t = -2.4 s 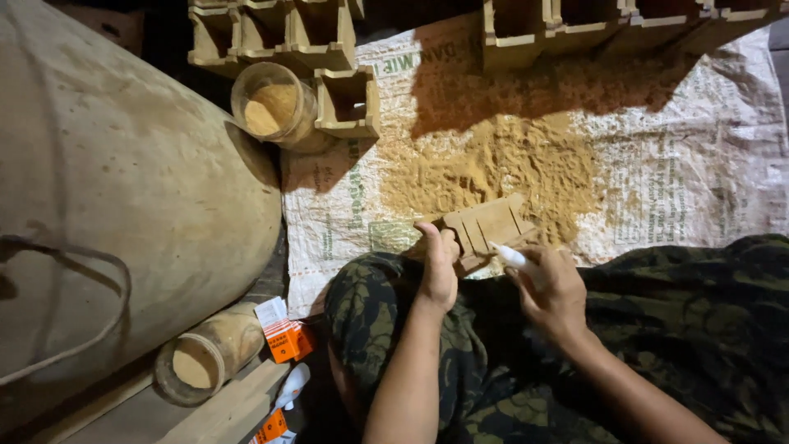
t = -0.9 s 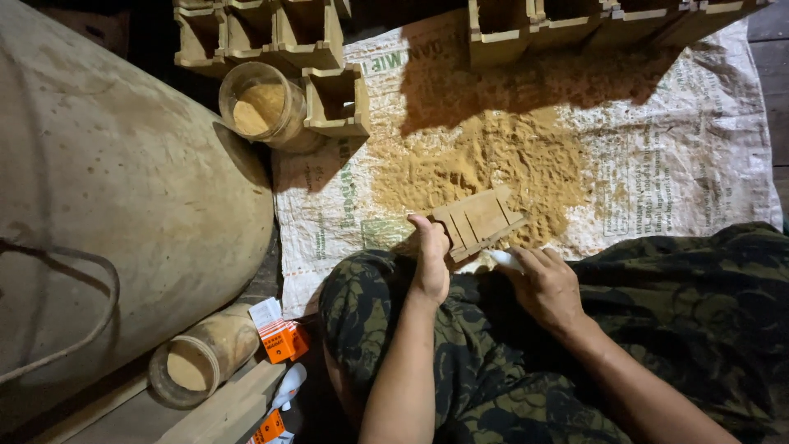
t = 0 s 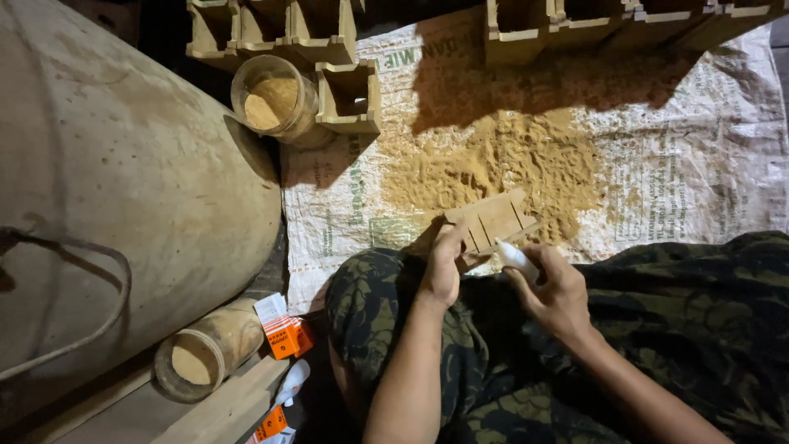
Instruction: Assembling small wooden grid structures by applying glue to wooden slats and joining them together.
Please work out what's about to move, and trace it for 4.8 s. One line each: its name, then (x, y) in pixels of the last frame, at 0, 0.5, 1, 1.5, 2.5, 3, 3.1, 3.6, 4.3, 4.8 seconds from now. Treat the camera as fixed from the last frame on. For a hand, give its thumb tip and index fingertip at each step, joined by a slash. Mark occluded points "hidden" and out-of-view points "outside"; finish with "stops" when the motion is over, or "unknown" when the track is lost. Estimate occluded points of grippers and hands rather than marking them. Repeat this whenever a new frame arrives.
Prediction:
white glue bottle with orange label: (517, 259) (510, 269) (509, 267) (520, 262) (486, 233) (480, 234) (478, 234) stops
left hand: (459, 228)/(459, 233) (495, 255)/(477, 226) (495, 252)/(473, 231) (489, 254)/(480, 228) (486, 261)/(480, 238) (491, 258)/(482, 233) (496, 254)/(486, 231) (498, 255)/(487, 234) (489, 260)/(484, 224) (492, 259)/(483, 224)
right hand: (507, 271)/(521, 252) (501, 283)/(514, 265) (499, 281)/(509, 267) (511, 274)/(519, 258) (496, 236)/(491, 230) (492, 237)/(487, 228) (489, 240)/(486, 228) (487, 239)/(481, 229) stops

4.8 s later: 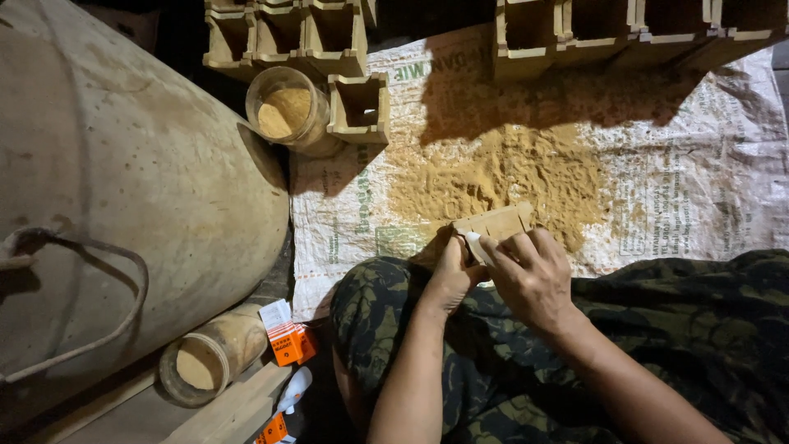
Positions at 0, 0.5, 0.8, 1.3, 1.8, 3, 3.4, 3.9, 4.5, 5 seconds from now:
small grooved wooden box: (493, 231) (493, 231) (494, 232) (494, 231) (494, 231) (493, 234) (491, 235) (491, 235) (496, 234) (459, 208)
white glue bottle with orange label: (480, 247) (479, 246) (484, 242) (484, 246) (489, 246) (520, 240) (533, 240) (545, 236) (589, 221) (639, 209)
left hand: (497, 271)/(489, 236) (495, 271)/(486, 244) (495, 271)/(489, 243) (486, 276)/(479, 253) (494, 273)/(487, 246) (493, 276)/(490, 250) (494, 277)/(491, 245) (475, 278)/(474, 249) (485, 274)/(480, 236) (466, 254)/(449, 241)
right hand: (494, 251)/(486, 244) (491, 250)/(485, 246) (497, 251)/(495, 245) (496, 252)/(494, 243) (500, 249)/(496, 243) (528, 245)/(522, 242) (538, 239)/(530, 236) (546, 235)/(543, 232) (580, 230)/(587, 217) (607, 220)/(626, 203)

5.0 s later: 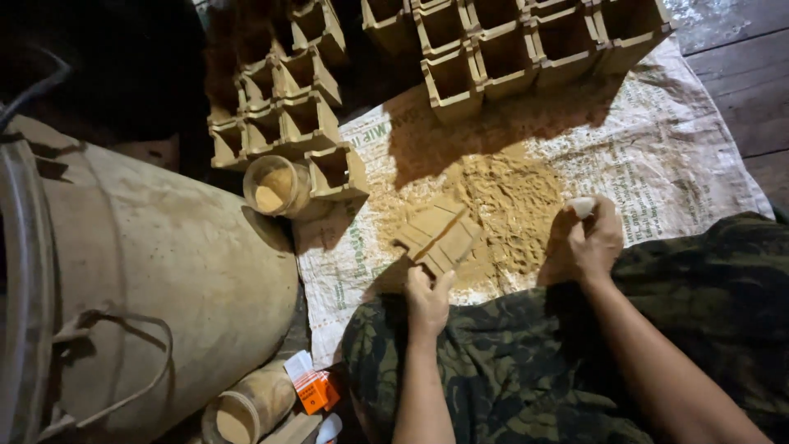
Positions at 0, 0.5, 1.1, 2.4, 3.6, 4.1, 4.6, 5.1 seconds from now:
small grooved wooden box: (439, 236) (402, 236) (457, 241) (443, 237) (451, 235) (448, 235) (451, 235) (455, 232)
white glue bottle with orange label: (581, 207) (571, 221) (571, 221) (603, 197) (603, 187) stops
left hand: (452, 275)/(437, 267) (423, 265)/(404, 247) (480, 276)/(454, 251) (457, 265)/(430, 244) (475, 270)/(446, 240) (474, 272)/(444, 248) (477, 275)/(445, 241) (464, 279)/(443, 252)
right hand: (577, 223)/(587, 205) (595, 230)/(615, 195) (483, 261)/(476, 258) (600, 199)/(627, 170) (477, 267)/(481, 236) (477, 273)/(477, 243) (477, 271)/(486, 250) (475, 273)/(490, 249)

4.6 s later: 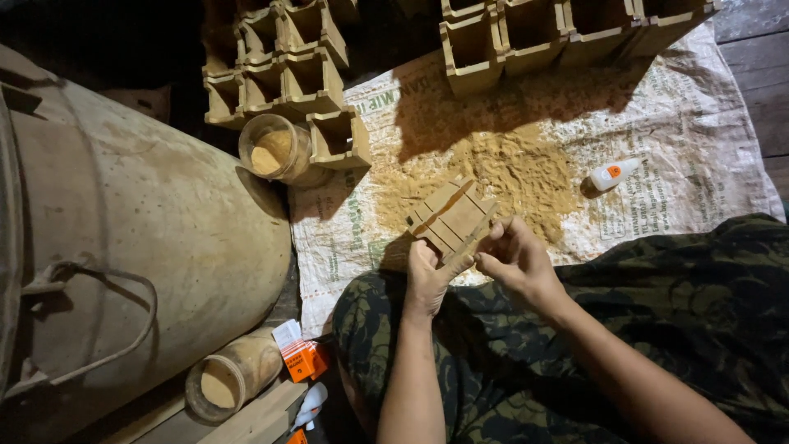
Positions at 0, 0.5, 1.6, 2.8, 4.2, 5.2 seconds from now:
small grooved wooden box: (451, 218) (455, 215) (465, 235) (391, 218) (452, 222) (452, 222)
left hand: (476, 260)/(444, 223) (461, 263)/(440, 234) (454, 258)/(448, 229) (380, 227)/(382, 238) (451, 246)/(439, 243) (451, 245)/(440, 243)
right hand: (476, 257)/(487, 235) (475, 259)/(491, 235) (503, 243)/(504, 221) (511, 210)/(522, 188) (474, 208)/(481, 193) (475, 215)/(486, 197)

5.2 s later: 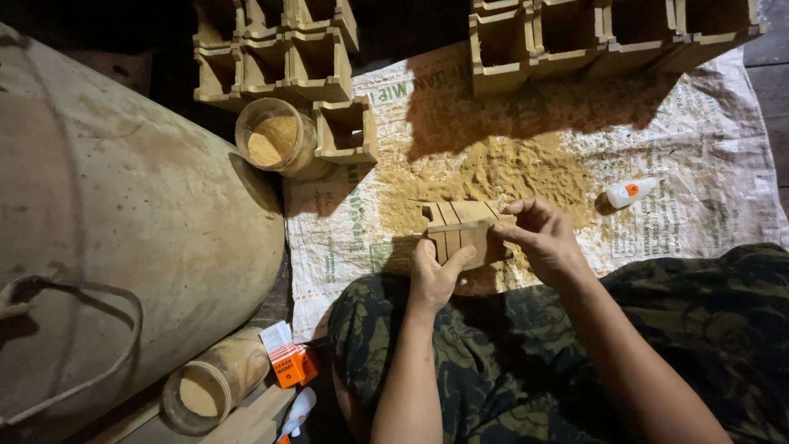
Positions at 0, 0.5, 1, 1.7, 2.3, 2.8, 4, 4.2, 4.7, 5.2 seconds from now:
small grooved wooden box: (466, 232) (467, 232) (466, 229) (465, 227) (466, 231) (470, 237) (448, 227) (463, 229) (472, 234) (471, 236)
left hand: (464, 256)/(451, 252) (463, 255)/(450, 258) (466, 253)/(447, 255) (464, 252)/(450, 250) (462, 252)/(446, 251) (472, 260)/(459, 251) (441, 249)/(429, 242) (465, 254)/(449, 241) (470, 265)/(457, 248) (462, 268)/(457, 251)
right hand: (496, 229)/(508, 210) (500, 225)/(513, 209) (498, 225)/(506, 207) (493, 223)/(511, 201) (529, 224)/(533, 222) (493, 218)/(498, 213) (487, 208)/(492, 209) (514, 202)/(517, 198) (483, 228)/(496, 209) (486, 227)/(497, 215)

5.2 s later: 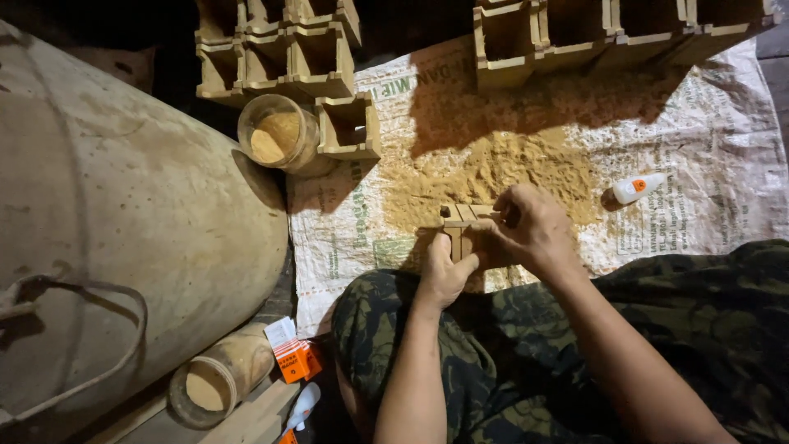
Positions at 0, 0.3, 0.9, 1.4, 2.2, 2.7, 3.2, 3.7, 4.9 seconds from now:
left hand: (467, 264)/(462, 247) (473, 263)/(463, 239) (469, 243)/(454, 236) (473, 250)/(457, 238) (478, 269)/(483, 235) (473, 270)/(483, 239) (484, 250)/(471, 237) (482, 257)/(469, 238) (479, 260)/(465, 249)
right hand: (492, 223)/(502, 210) (499, 227)/(502, 211) (542, 205)/(540, 195) (523, 222)/(528, 227) (468, 233)/(480, 211) (481, 214)/(485, 202) (526, 225)/(529, 218) (519, 213)/(532, 208) (524, 212)/(536, 197)

